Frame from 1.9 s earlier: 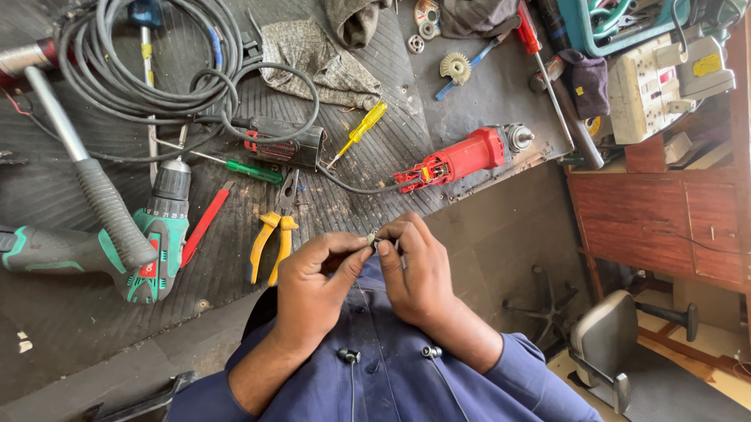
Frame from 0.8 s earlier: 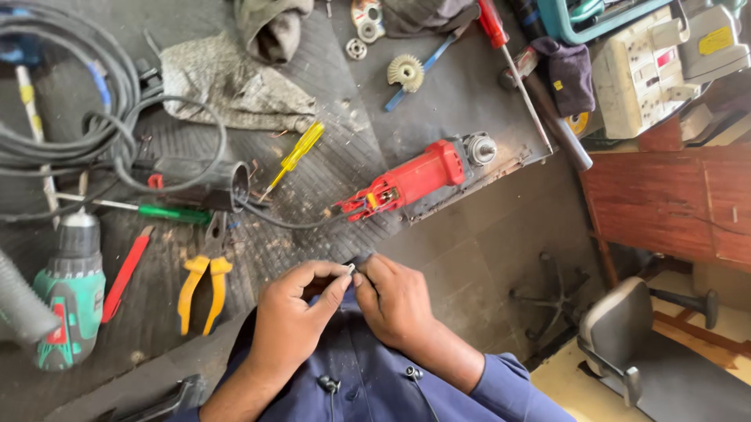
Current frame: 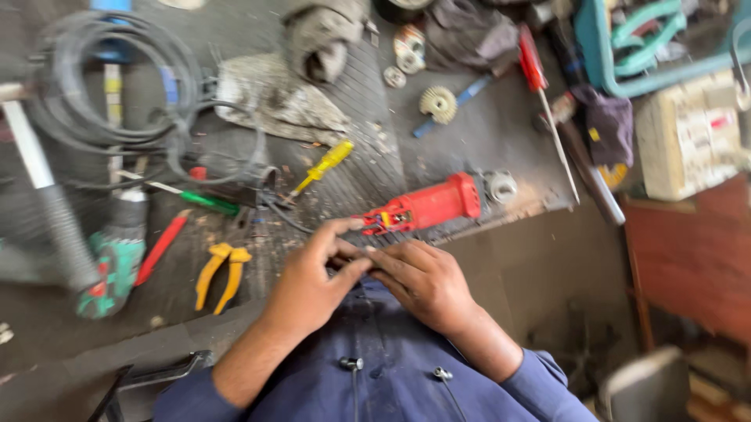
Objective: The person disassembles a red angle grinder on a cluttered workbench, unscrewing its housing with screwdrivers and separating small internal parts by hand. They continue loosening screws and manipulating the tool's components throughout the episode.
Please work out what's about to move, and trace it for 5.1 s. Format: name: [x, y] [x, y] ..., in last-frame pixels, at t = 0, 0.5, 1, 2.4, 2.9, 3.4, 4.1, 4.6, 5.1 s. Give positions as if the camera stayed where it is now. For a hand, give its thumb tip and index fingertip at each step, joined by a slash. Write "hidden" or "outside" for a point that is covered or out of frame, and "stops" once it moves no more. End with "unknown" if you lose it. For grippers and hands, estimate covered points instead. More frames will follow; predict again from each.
red angle grinder: [437, 204] [440, 194] [446, 195] [449, 193] [447, 201] [446, 199] stops
large red-handled screwdriver: [543, 100] [543, 100] [543, 100] [543, 100] [543, 91] [486, 146] [181, 318] [288, 285] [327, 275]
small white cable clamp with screws: [368, 250] hidden hidden hidden hidden hidden [355, 230] [366, 233] [373, 224]
left hand: [367, 265]/[360, 226] [384, 265]/[368, 238] [367, 263]/[352, 236] [391, 155]/[401, 130] [566, 76]/[558, 73] [474, 171]/[470, 140] [109, 384]/[28, 377] [253, 357]/[176, 343] [347, 324]/[278, 294]
right hand: [375, 276]/[371, 252] [389, 266]/[381, 242] [378, 271]/[366, 250] [418, 250]/[409, 228] [479, 270]/[485, 249] [411, 257]/[402, 238] [370, 243]/[358, 221] [378, 245]/[365, 222] [383, 234]/[369, 213]

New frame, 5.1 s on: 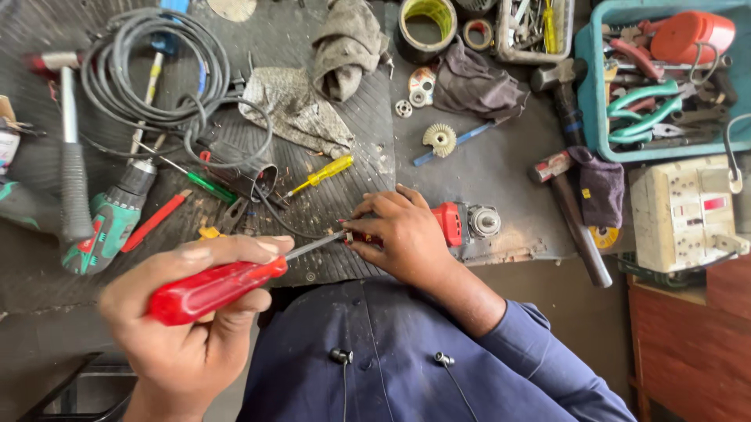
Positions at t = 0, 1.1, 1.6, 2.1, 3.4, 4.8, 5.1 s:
large red-handled screwdriver: [279, 263] [304, 190] [346, 163] [433, 195] [411, 165] [369, 230] [350, 225]
left hand: [268, 292]/[203, 241] [312, 161]/[307, 144] [326, 156]/[315, 145] [317, 206]/[301, 181] [329, 177]/[322, 163] [398, 278]/[394, 227] [319, 254]/[332, 217]
right hand: [355, 248]/[345, 225] [355, 249]/[353, 227] [353, 249]/[351, 223] [357, 248]/[353, 229] [357, 248]/[353, 225] [361, 244]/[356, 209] [354, 255]/[352, 226]

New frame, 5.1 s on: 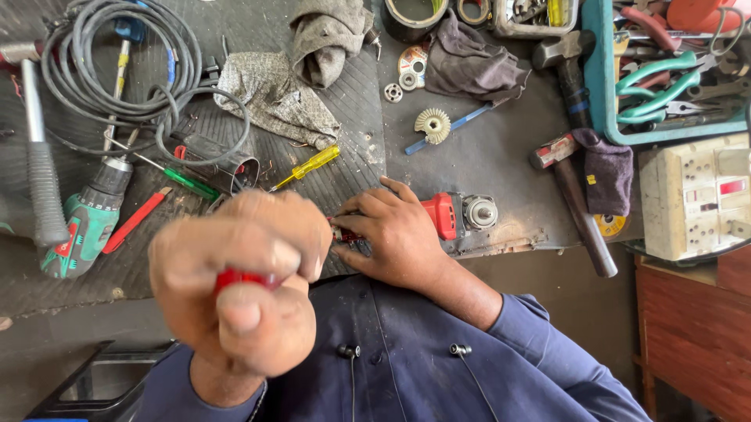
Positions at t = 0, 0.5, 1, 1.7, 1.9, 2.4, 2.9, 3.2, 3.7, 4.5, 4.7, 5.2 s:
red angle grinder: [424, 219] [424, 222] [425, 221] [425, 220] [424, 219] [422, 218] [421, 220] [421, 218] [419, 222] [419, 217] [418, 215] [442, 212]
large red-handled screwdriver: [246, 281] [255, 280] [208, 335] [234, 340] [240, 348] [291, 372] [318, 374] [335, 381] [318, 388] [298, 363] [252, 331] [326, 237]
left hand: [249, 291]/[283, 235] [202, 301]/[223, 251] [174, 369]/[181, 320] [187, 376]/[222, 328] [190, 378]/[228, 326] [299, 323]/[343, 351] [346, 362]/[390, 350] [348, 349]/[378, 326] [372, 394]/[373, 360] [357, 419]/[350, 379] [243, 400]/[303, 344] [343, 267]/[355, 264]
right hand: [340, 253]/[336, 223] [340, 250]/[338, 225] [341, 247]/[338, 226] [340, 246]/[337, 224] [340, 246]/[337, 223] [341, 243]/[336, 222] [342, 247]/[336, 223] [341, 245]/[336, 222] [342, 251]/[336, 225] [340, 247]/[333, 222] [339, 249]/[334, 220] [344, 237]/[336, 213]

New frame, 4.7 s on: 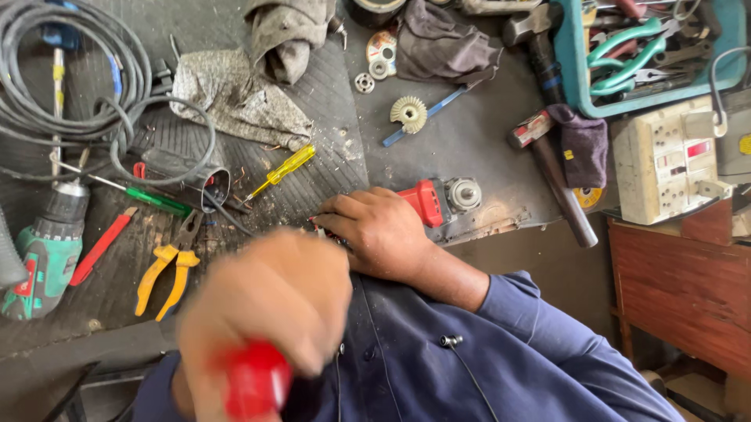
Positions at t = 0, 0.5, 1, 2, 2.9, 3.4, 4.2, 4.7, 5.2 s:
red angle grinder: [405, 207] [429, 203] [400, 211] [408, 220] [403, 218] [402, 216] [402, 215] [407, 215] [408, 216]
large red-handled screwdriver: [258, 375] [323, 261] hidden hidden hidden hidden [277, 331] [291, 389] [291, 362]
left hand: outside/[314, 377] [346, 293]/[357, 285] [281, 349]/[310, 339] outside outside outside outside outside outside/[231, 421]
right hand: [329, 251]/[320, 223] [332, 238]/[321, 214] [328, 246]/[325, 222] [325, 261]/[331, 236] [325, 257]/[324, 239] [313, 257]/[329, 241] [311, 256]/[325, 244] [326, 247]/[329, 230] [327, 257]/[327, 243]

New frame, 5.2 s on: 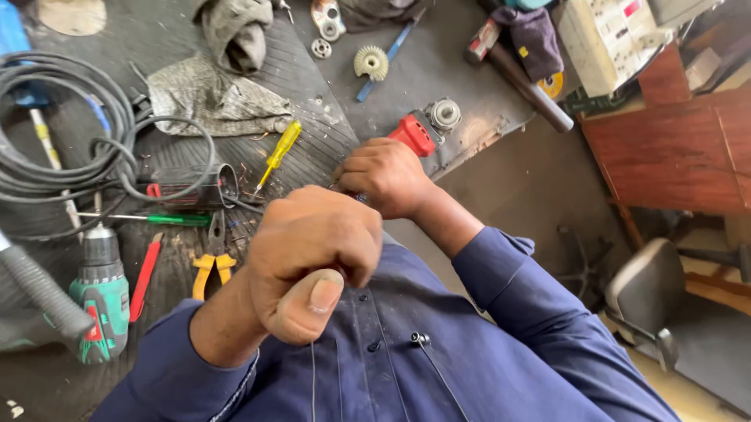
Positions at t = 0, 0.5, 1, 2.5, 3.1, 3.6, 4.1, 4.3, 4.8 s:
large red-handled screwdriver: [371, 221] [365, 190] [357, 154] [364, 179] hidden hidden hidden hidden hidden
left hand: [342, 278]/[344, 280] [366, 263]/[366, 272] [363, 245]/[361, 252] [384, 193]/[345, 170] [423, 146]/[421, 148] [409, 184]/[400, 209] [387, 166]/[395, 173] [386, 169]/[388, 182] [380, 176]/[391, 159]
right hand: [349, 203]/[345, 190] [353, 199]/[345, 186] [340, 200]/[349, 181] [350, 199]/[350, 179] [356, 189]/[352, 172] [359, 191]/[339, 173] [352, 191]/[340, 176] [358, 196]/[340, 176] [348, 195]/[338, 175]

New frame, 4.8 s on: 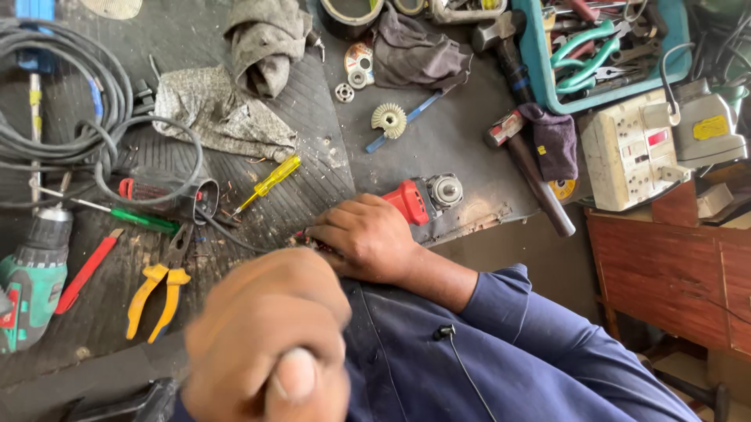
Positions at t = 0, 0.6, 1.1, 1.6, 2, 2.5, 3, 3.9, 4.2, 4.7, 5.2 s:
red angle grinder: [394, 207] [395, 206] [394, 207] [395, 205] [393, 208] [361, 229] [361, 229] [361, 229] [361, 229] [371, 241] [358, 206]
large red-handled screwdriver: hidden [298, 276] [288, 277] [277, 277] [266, 315] [124, 243] [51, 197] outside outside stops
black grinder rear housing cover: [171, 196] [171, 196] [171, 196] [171, 196] [171, 196] [171, 196] [145, 206] [235, 275] [227, 272] [239, 257] [228, 247]
coiled grey power cord: [53, 96] [53, 96] [53, 96] [53, 96] [53, 96] [53, 96] [18, 98] [12, 84] [17, 91] stops
left hand: [314, 319]/[331, 306] [331, 306]/[314, 308] [313, 291]/[331, 309] [282, 284]/[297, 292] [260, 321]/[285, 323] [118, 268]/[82, 241] [64, 234]/[59, 204] [34, 202]/[21, 197] [99, 254]/[95, 240] [255, 291]/[258, 261] [285, 267]/[276, 248]
right hand: [320, 256]/[316, 233] [328, 260]/[325, 231] [324, 258]/[315, 220] [316, 258]/[316, 220] [318, 257]/[315, 225] [346, 270]/[330, 212] [165, 236]/[164, 162] [273, 306]/[265, 298] [374, 254]/[393, 197] [394, 255]/[379, 214] [352, 249]/[327, 217]

